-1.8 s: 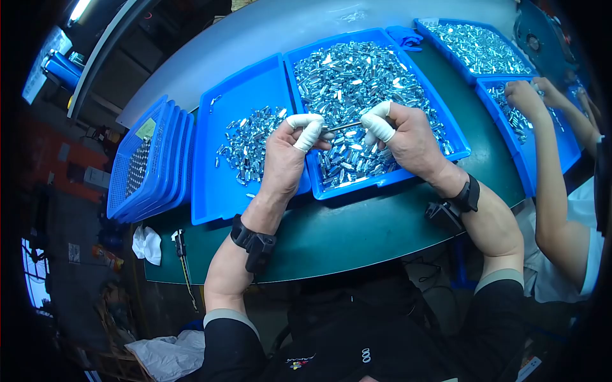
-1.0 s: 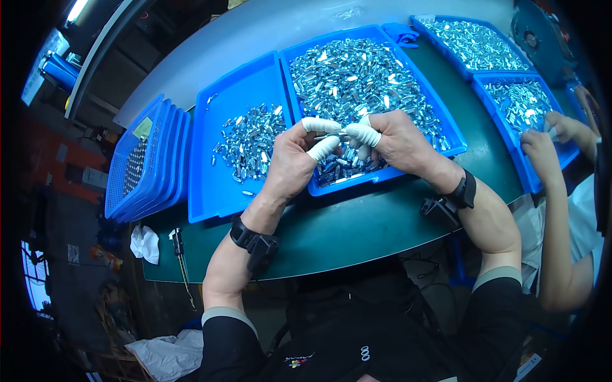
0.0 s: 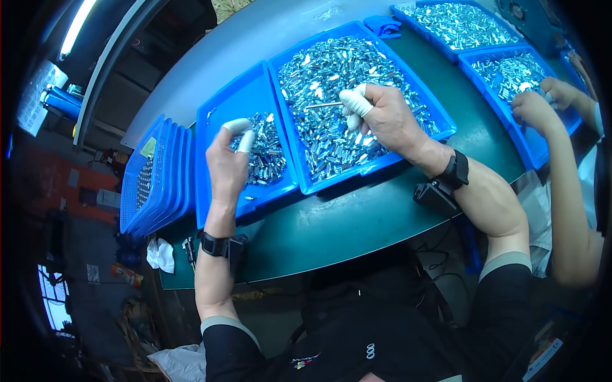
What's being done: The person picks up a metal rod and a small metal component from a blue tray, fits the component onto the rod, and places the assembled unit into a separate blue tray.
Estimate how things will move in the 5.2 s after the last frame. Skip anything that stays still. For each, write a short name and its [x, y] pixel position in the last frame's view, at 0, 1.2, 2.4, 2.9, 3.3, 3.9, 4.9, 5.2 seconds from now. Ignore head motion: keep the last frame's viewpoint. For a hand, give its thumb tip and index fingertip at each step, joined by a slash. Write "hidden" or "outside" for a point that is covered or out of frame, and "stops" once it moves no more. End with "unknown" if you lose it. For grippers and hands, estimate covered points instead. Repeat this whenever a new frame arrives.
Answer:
thin metal rod: [327, 105] [323, 138] [328, 98] [320, 100] [314, 123] [311, 125] [318, 131] [321, 125]
small shiny metal component: hidden hidden hidden hidden [291, 132] [285, 134] [304, 132] [305, 129]
left hand: [253, 135]/[247, 124] [313, 150]/[306, 141] [323, 138]/[318, 125] [323, 137]/[321, 129] [291, 139]/[291, 130] [277, 136]/[279, 127] [299, 137]/[298, 125] [303, 131]/[305, 123]
right hand: [341, 98]/[347, 117] [332, 128]/[344, 133] [343, 90]/[349, 107] [333, 94]/[343, 109] [324, 113]/[338, 118] [323, 119]/[338, 121] [331, 131]/[340, 138] [332, 122]/[339, 125]

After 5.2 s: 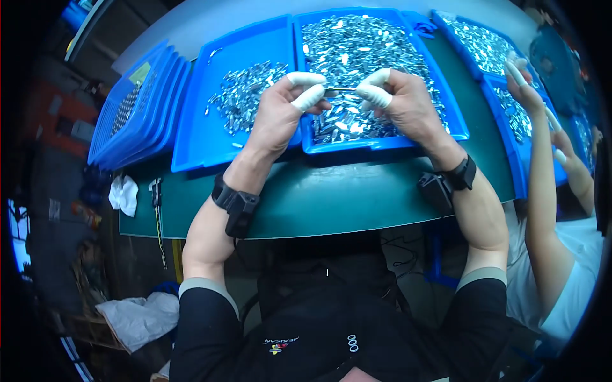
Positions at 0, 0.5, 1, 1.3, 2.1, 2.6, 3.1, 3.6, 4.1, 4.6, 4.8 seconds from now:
thin metal rod: [342, 89] [340, 88] [334, 97] [336, 96] [332, 96] [333, 92] [360, 69] [358, 66] [351, 73] [346, 88] [348, 91]
small shiny metal component: [323, 88] [320, 89] [322, 98] [318, 97] [316, 96] [311, 92] hidden hidden hidden hidden hidden
left hand: [322, 88]/[324, 82] [319, 91]/[321, 82] [319, 104]/[320, 91] [314, 102]/[315, 89] [313, 102]/[312, 90] [308, 97]/[309, 85] [265, 72]/[262, 61] [324, 129]/[328, 115] [329, 124]/[324, 114] [327, 105]/[319, 94] [330, 106]/[323, 93]
right hand: [357, 89]/[360, 95] [357, 93]/[357, 91] [345, 101]/[348, 107] [346, 100]/[349, 97] [343, 99]/[351, 103] [350, 89]/[354, 101] [376, 76]/[373, 78] [378, 66]/[373, 80] [371, 70]/[368, 83] [362, 86]/[365, 94] [365, 88]/[367, 96]

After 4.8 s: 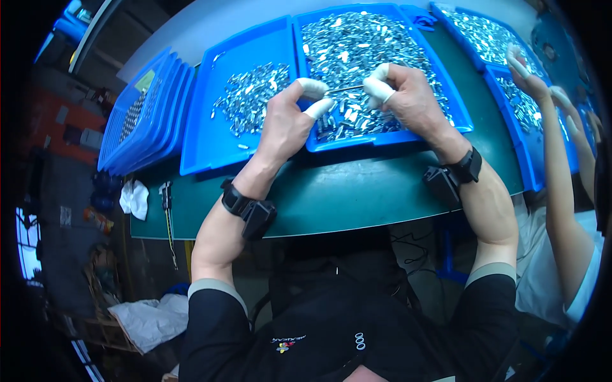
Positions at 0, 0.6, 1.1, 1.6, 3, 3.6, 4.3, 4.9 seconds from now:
thin metal rod: [348, 88] [354, 99] [356, 97] [339, 107] [346, 78] [347, 82] [354, 65] [356, 65]
small shiny metal component: [327, 95] [342, 106] [344, 104] [333, 108] hidden hidden hidden hidden
small shiny metal component: hidden hidden hidden hidden [311, 80] [327, 88] hidden hidden
left hand: [331, 104]/[323, 92] [346, 113]/[342, 102] [345, 112]/[341, 101] [337, 115]/[334, 104] [313, 90]/[306, 82] [327, 94]/[325, 86] [270, 82]/[263, 71] [340, 105]/[339, 98]
right hand: [364, 84]/[367, 92] [362, 90]/[366, 105] [365, 94]/[364, 97] [352, 105]/[357, 104] [365, 69]/[371, 84] [362, 74]/[364, 86] [375, 60]/[373, 80] [375, 59]/[371, 78]

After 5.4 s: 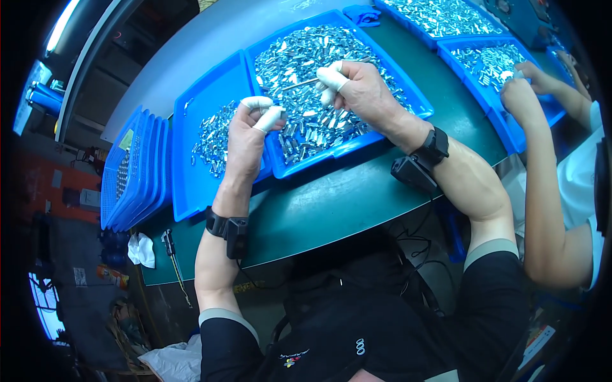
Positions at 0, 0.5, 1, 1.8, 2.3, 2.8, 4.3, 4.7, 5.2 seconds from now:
thin metal rod: [303, 84] [300, 99] [305, 109] [306, 76] [300, 98] [303, 111] [295, 94] [294, 93] [295, 101]
small shiny metal component: [275, 107] [283, 104] [297, 112] hidden hidden hidden hidden hidden hidden
small shiny metal component: hidden hidden hidden hidden [283, 106] [291, 116] hidden hidden hidden
left hand: [278, 109]/[273, 102] [282, 108]/[276, 100] [297, 119]/[297, 106] [309, 123]/[304, 115] [286, 117]/[279, 109] [292, 123]/[288, 112] [293, 131]/[289, 121] [287, 134]/[288, 127] [269, 116]/[268, 104]
right hand: [318, 73]/[320, 90] [312, 91]/[316, 101] [309, 109]/[317, 120] [321, 74]/[321, 88] [314, 94]/[318, 100] [311, 106]/[319, 117] [313, 92]/[316, 94] [312, 89]/[315, 93] [313, 95]/[317, 97]

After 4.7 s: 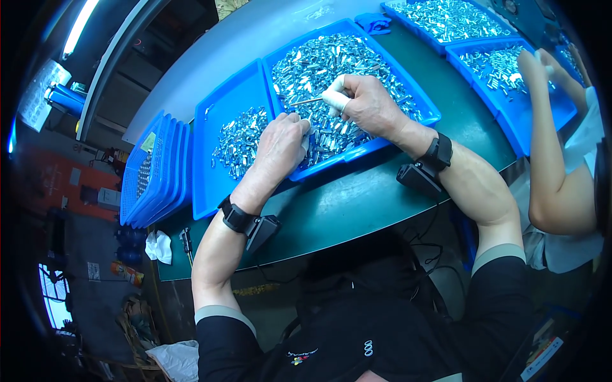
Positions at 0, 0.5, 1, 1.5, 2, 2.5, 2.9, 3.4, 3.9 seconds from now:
thin metal rod: [308, 101] [309, 109] [310, 107] [316, 119] [309, 121] [306, 108] [318, 85] [312, 90] [308, 97]
small shiny metal component: hidden [285, 115] [289, 115] [306, 122] [299, 124] [260, 117] hidden hidden hidden
left hand: [303, 140]/[303, 134] [286, 122]/[284, 111] [287, 119]/[285, 110] [305, 127]/[302, 116] [300, 128]/[297, 118] [259, 122]/[257, 115] [309, 141]/[308, 128] [312, 144]/[305, 132] [299, 129]/[295, 119]
right hand: [325, 98]/[328, 101] [326, 103]/[330, 105] [326, 102]/[332, 105] [320, 112]/[330, 127] [317, 117]/[325, 122] [318, 97]/[327, 116] [332, 78]/[333, 97] [326, 82]/[330, 102] [321, 91]/[328, 106]

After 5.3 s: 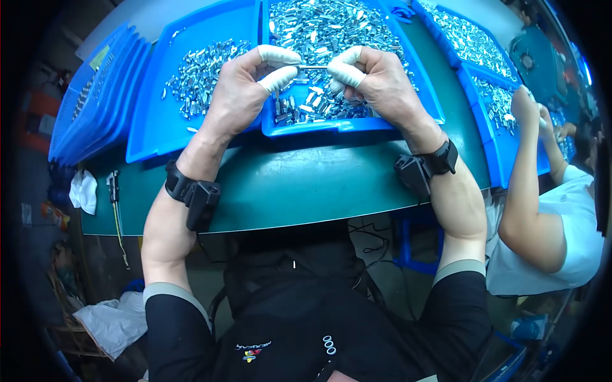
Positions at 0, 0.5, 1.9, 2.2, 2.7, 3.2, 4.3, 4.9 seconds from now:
thin metal rod: [315, 67] [317, 71] [334, 36] [333, 36] [319, 53] [316, 58] [310, 81] [329, 46]
small shiny metal component: hidden hidden hidden hidden [287, 62] [287, 62] [300, 80] hidden
left hand: [293, 73]/[296, 60] [299, 76]/[301, 64] [283, 72]/[279, 59] [328, 114]/[321, 101] [285, 72]/[282, 62] [285, 71]/[279, 61] [297, 86]/[292, 76] [287, 104]/[292, 88]
right hand: [330, 68]/[331, 73] [331, 76]/[328, 77] [357, 39]/[351, 49] [355, 39]/[349, 48] [339, 50]/[340, 63] [340, 52]/[341, 63] [319, 76]/[325, 82] [349, 41]/[344, 61]

